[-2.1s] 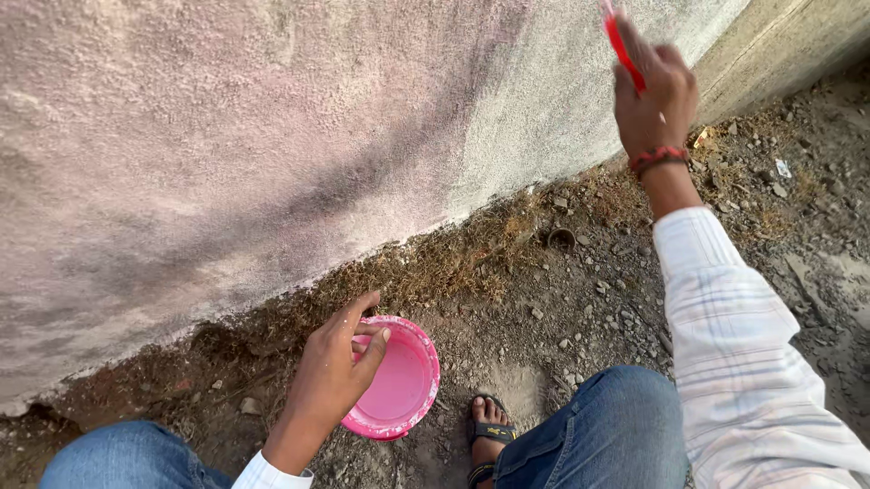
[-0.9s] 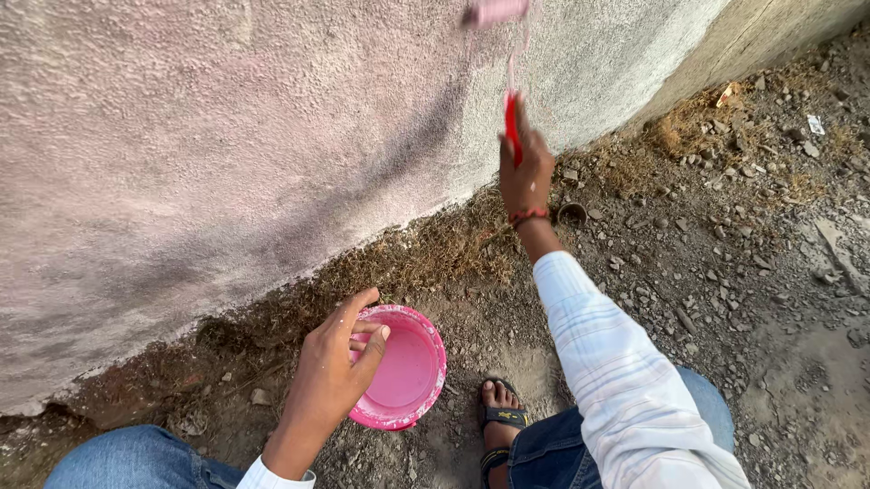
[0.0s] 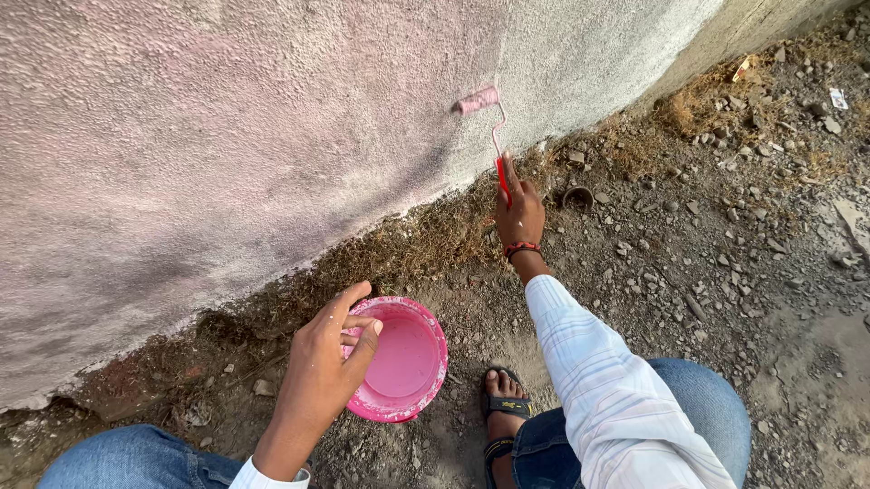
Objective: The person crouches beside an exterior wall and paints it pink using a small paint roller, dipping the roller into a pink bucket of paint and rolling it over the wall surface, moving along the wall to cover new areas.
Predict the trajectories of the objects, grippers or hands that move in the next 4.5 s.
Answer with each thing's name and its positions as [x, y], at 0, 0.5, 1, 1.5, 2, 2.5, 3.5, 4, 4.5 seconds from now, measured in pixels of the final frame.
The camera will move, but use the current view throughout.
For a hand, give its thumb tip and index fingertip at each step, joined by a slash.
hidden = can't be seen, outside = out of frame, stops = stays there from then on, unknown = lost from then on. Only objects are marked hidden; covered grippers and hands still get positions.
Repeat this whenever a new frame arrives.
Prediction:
small paint roller with red handle: [495, 141] [492, 161] [496, 166] [499, 123] [487, 164] [478, 184] [393, 351] [385, 355] [427, 335]
left hand: [380, 325]/[365, 284] [382, 325]/[368, 282] [392, 325]/[380, 279] [384, 325]/[369, 278] [368, 329]/[351, 282] [336, 345]/[316, 298] [306, 356]/[275, 306] [288, 363]/[253, 311] [355, 334]/[325, 281]
right hand: [500, 179]/[508, 148] [499, 197]/[503, 164] [504, 201]/[504, 171] [520, 138]/[519, 132] [500, 167]/[499, 165] [487, 181]/[486, 176] [410, 347]/[406, 347] [403, 352]/[389, 356] [460, 335]/[442, 341]

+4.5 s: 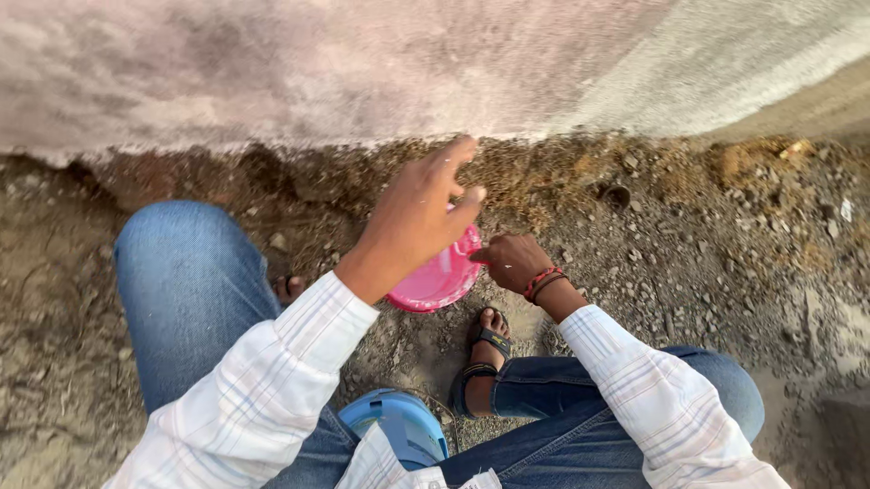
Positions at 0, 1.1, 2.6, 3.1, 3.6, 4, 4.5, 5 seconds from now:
small paint roller with red handle: [464, 250] [573, 123] [701, 26] [683, 45] outside [718, 10] outside outside
left hand: [480, 194]/[470, 137] [443, 190]/[435, 137] [471, 197]/[469, 144] [456, 199]/[451, 146] [456, 201]/[451, 147] [452, 201]/[449, 148] [460, 203]/[450, 147] [473, 201]/[462, 147]
right hand: [494, 260]/[473, 261] [590, 127]/[590, 118] [751, 29]/[743, 30] [725, 39]/[721, 32] outside [685, 71]/[719, 46] outside outside

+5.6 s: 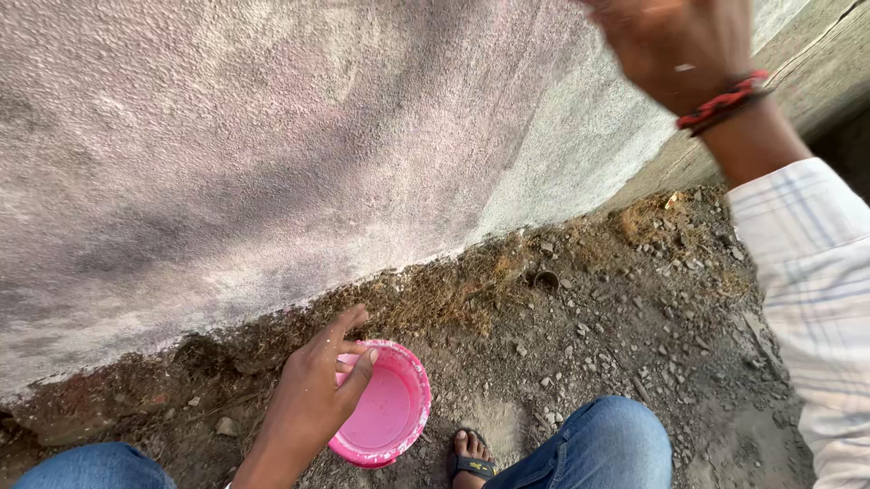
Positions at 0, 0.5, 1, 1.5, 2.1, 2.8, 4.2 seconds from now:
small paint roller with red handle: [638, 22] outside outside outside [604, 7] outside outside
left hand: [376, 353]/[362, 300] [375, 363]/[363, 305] [378, 362]/[365, 305] [360, 376]/[344, 315] [349, 387]/[333, 319] [355, 378]/[334, 321] [327, 375]/[306, 319]
right hand: [622, 17]/[602, 4] [657, 37]/[632, 5] [492, 28]/outside [492, 47]/[444, 10] [643, 59]/[609, 24] [309, 43]/outside outside

